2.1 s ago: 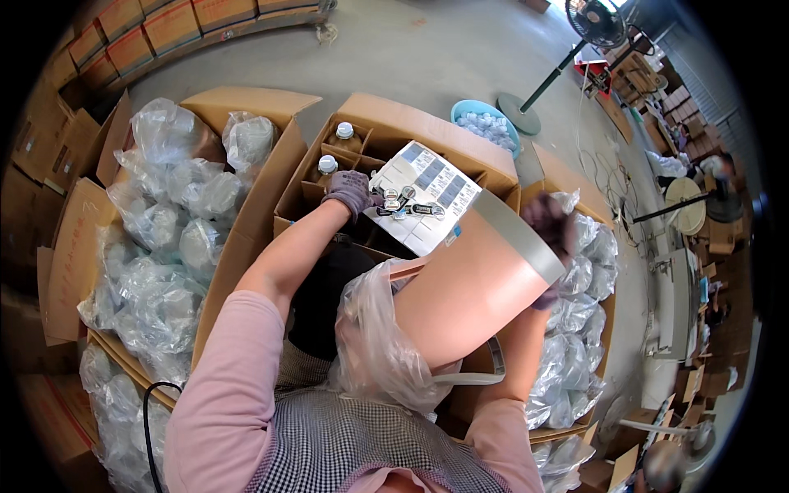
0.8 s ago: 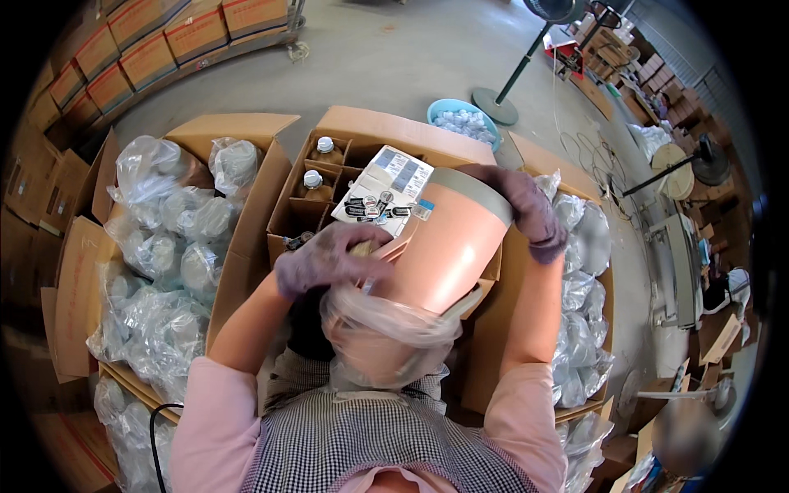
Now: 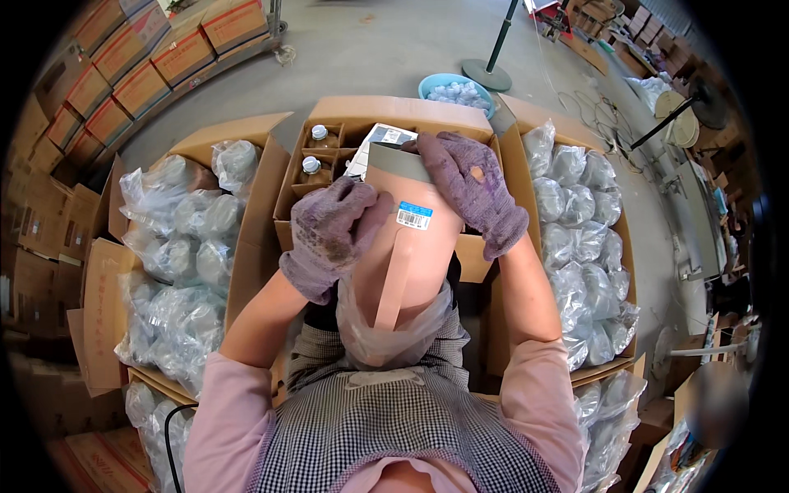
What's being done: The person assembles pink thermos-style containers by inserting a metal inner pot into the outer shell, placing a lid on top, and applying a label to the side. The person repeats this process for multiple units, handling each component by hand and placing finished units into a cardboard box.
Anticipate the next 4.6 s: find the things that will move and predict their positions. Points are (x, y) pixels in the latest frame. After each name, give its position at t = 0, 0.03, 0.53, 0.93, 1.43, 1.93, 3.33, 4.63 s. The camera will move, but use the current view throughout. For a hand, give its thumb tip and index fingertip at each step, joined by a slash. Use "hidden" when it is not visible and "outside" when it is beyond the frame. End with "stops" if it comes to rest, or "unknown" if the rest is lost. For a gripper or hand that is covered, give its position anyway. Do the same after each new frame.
blue and white barcode sticker: (414, 216) (414, 216) (414, 216) (414, 216) (419, 216) (418, 219) (411, 222) (361, 213)
small brass-colored scraper knife: (339, 220) (339, 221) (334, 241) (330, 225) (326, 205) (323, 188) (413, 220) (329, 173)
left hand: (372, 204)/(370, 196) (376, 204)/(374, 196) (431, 274)/(410, 275) (378, 201)/(372, 193) (400, 208)/(385, 205) (402, 221)/(391, 220) (411, 231)/(396, 213) (348, 215)/(348, 198)
right hand: (430, 169)/(415, 139) (429, 167)/(415, 138) (424, 163)/(413, 144) (428, 164)/(414, 142) (426, 168)/(410, 143) (421, 167)/(406, 148) (415, 175)/(404, 146) (420, 173)/(407, 154)

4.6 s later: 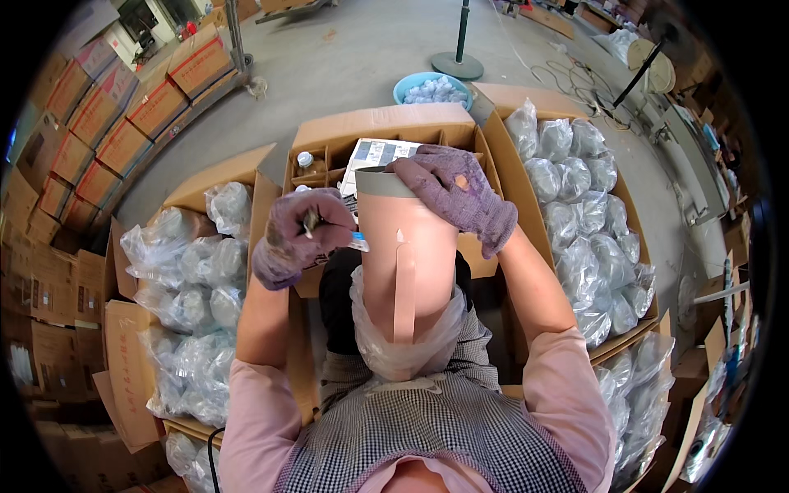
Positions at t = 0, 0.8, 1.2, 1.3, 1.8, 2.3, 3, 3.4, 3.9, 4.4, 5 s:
pink thermos shell: (407, 269) (426, 262) (350, 267) stops
grey threaded base cap: (387, 184) (416, 166) (328, 175) stops
white sheet of labels: (374, 158) (374, 158) (374, 158) (374, 158) (427, 160) (423, 172) (417, 177) (420, 176) (416, 176) (420, 170) (418, 169)
small brass-colored scraper knife: (311, 222) (350, 202) (363, 192) (366, 190) (386, 175) (409, 159) stops
left hand: (345, 244)/(343, 227) (369, 200)/(344, 193) (367, 184)/(363, 179) (373, 187)/(371, 179) (376, 185)/(378, 171) (375, 185)/(376, 169) (372, 172)/(356, 146) (366, 171)/(362, 147) (359, 171)/(357, 156) (380, 178)/(381, 172) (380, 181)/(382, 173)
right hand: (408, 187)/(391, 171) (495, 146)/(447, 137) (449, 186)/(439, 180) (422, 192)/(418, 181) (411, 192)/(409, 185) (415, 204)/(416, 201) (383, 183)/(389, 160) unknown

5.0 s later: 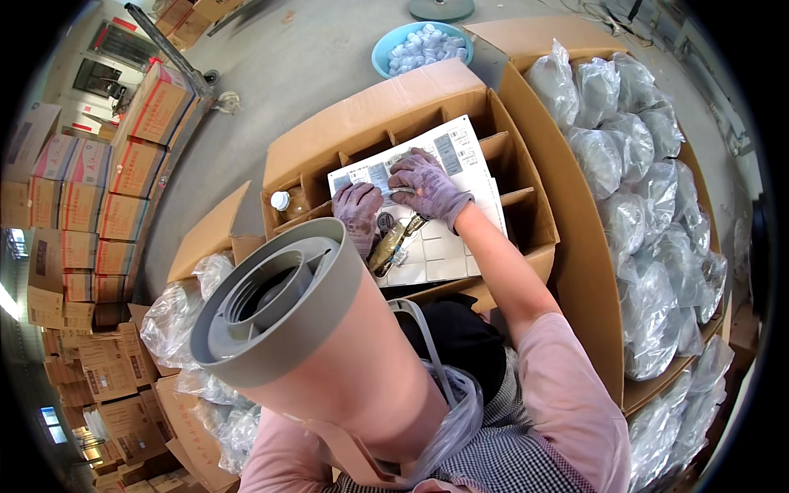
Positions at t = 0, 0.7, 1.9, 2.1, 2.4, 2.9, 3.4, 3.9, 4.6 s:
left hand: (380, 200)/(378, 190) (386, 202)/(381, 185) (389, 201)/(385, 192) (379, 200)/(360, 168) (355, 198)/(307, 167) (359, 186)/(337, 160) (356, 184)/(333, 158) (352, 184)/(329, 169) (349, 184)/(329, 166)
right hand: (396, 200)/(391, 180) (405, 198)/(401, 167) (401, 197)/(403, 187) (401, 193)/(404, 187) (402, 189)/(402, 179) (382, 193)/(377, 183) (380, 192)/(378, 184) (388, 180)/(384, 169) (373, 186)/(373, 179)

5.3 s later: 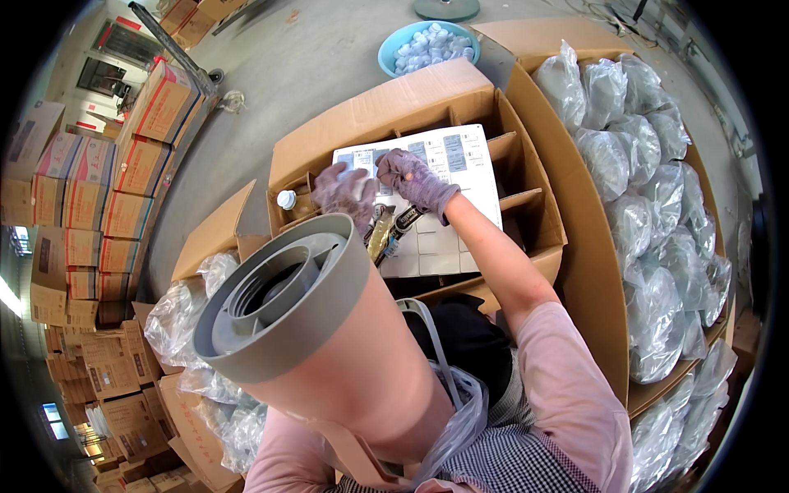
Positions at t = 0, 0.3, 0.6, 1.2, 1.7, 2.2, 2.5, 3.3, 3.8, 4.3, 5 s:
pink thermos shell: (360, 369) (360, 369) (360, 369) (374, 353) (405, 373) (404, 369) (404, 365) (405, 366) (416, 373) (399, 441) (366, 391)
grey threaded base cap: (281, 296) (281, 296) (281, 296) (277, 282) (301, 318) (304, 319) (308, 317) (299, 318) (309, 383) (334, 463) (284, 384)
grey and white product label: (383, 187) (384, 190) (344, 214) (190, 320) (332, 380) (336, 374) (337, 371) (336, 369) (334, 419) hidden hidden
white sheet of labels: (418, 202) (422, 204) (420, 203) (470, 257) stops
left hand: (368, 186)/(356, 172) (383, 188)/(372, 187) (399, 182)/(391, 180) (182, 333)/(187, 321) (305, 367)/(307, 358) (311, 360)/(309, 349) (316, 357)/(307, 350) (325, 337)/(263, 291) (376, 442)/(331, 414) (272, 331)/(295, 307) (185, 482)/(165, 347)
right hand: (384, 178)/(382, 174) (387, 175)/(382, 155) (402, 212)/(409, 160) (327, 264)/(277, 244) (354, 303)/(324, 269) (341, 355)/(326, 285) (358, 356)/(323, 288) (370, 368)/(296, 299) (355, 401)/(317, 341) (327, 429)/(393, 444) (389, 208)/(333, 180)

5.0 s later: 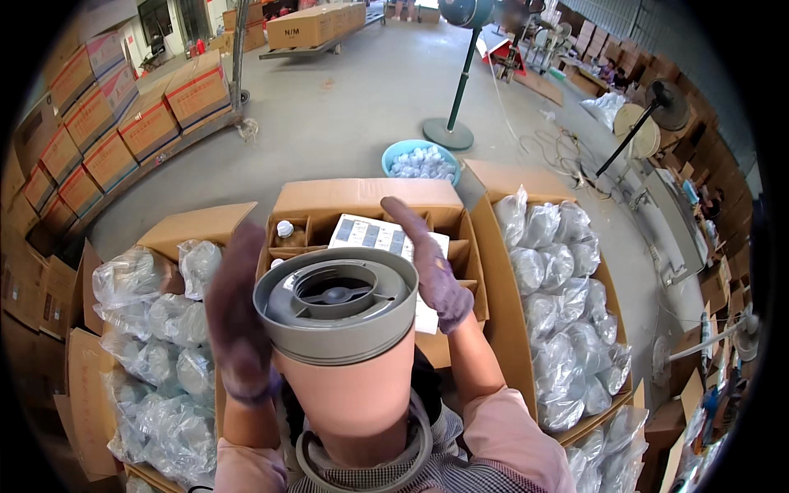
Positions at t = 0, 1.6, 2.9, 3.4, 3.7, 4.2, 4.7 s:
pink thermos shell: (351, 388) (351, 388) (351, 388) (351, 388) (351, 388) (347, 362) (351, 386)
grey threaded base cap: (335, 299) (306, 209) (196, 283) (276, 304) (262, 248) (291, 256) (288, 279)
shiny silver inner flask: hidden hidden (272, 270) (271, 211) (257, 207) (321, 294) (333, 328)
left hand: (243, 335)/(275, 233) (309, 248)/(304, 216) (198, 299)/(182, 277) (239, 250)/(261, 248) (234, 189)/(302, 173) (291, 293)/(312, 269) (300, 337)/(309, 295)
right hand: (413, 231)/(382, 211) (325, 225)/(335, 174) (277, 286)/(271, 264) (286, 212)/(288, 175) (340, 244)/(310, 172) (366, 280)/(342, 228) (359, 332)/(331, 300)

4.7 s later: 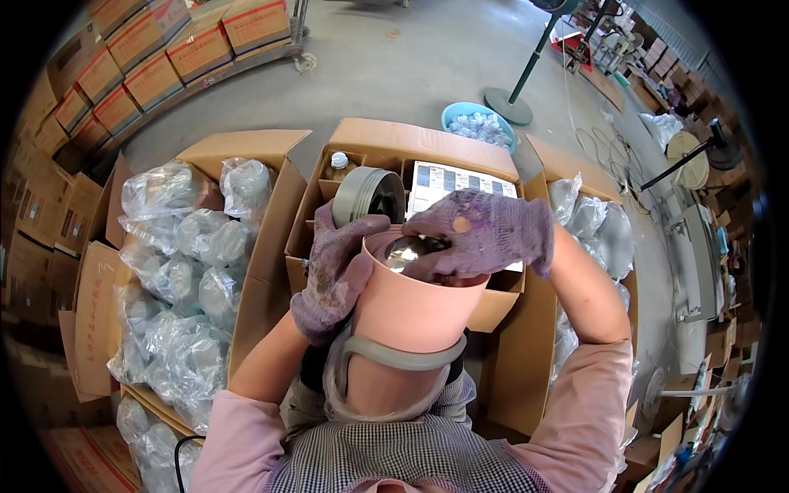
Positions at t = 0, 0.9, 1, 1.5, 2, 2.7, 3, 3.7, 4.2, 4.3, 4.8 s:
pink thermos shell: (407, 323) (407, 349) (404, 351) (412, 358) (418, 360) (403, 325) stops
grey threaded base cap: (369, 200) (363, 218) (358, 218) (385, 229) (384, 228) (329, 189) (352, 122) (388, 129) (405, 129) (406, 122) (412, 218)
shiny silver inner flask: (411, 256) (424, 288) hidden hidden hidden (416, 251) (416, 251) (416, 251) (416, 251) (416, 251) hidden
left hand: (373, 260)/(382, 222) (379, 254)/(397, 246) (380, 255)/(394, 248) (377, 268)/(390, 264) (389, 266)/(400, 263) (322, 194)/(336, 179) (343, 171)/(281, 99) (414, 228)/(380, 118) (429, 239)/(392, 129) (426, 249)/(409, 149) (374, 226)/(392, 193)
right hand: (427, 269)/(403, 232) (395, 262)/(402, 258) (389, 266)/(399, 258) (397, 292)/(390, 274) (394, 278)/(413, 276) (431, 180)/(430, 177) (365, 179)/(372, 72) (376, 147)/(371, 83) (398, 127)/(390, 67) (429, 73)/(376, 80) (481, 165)/(433, 174)

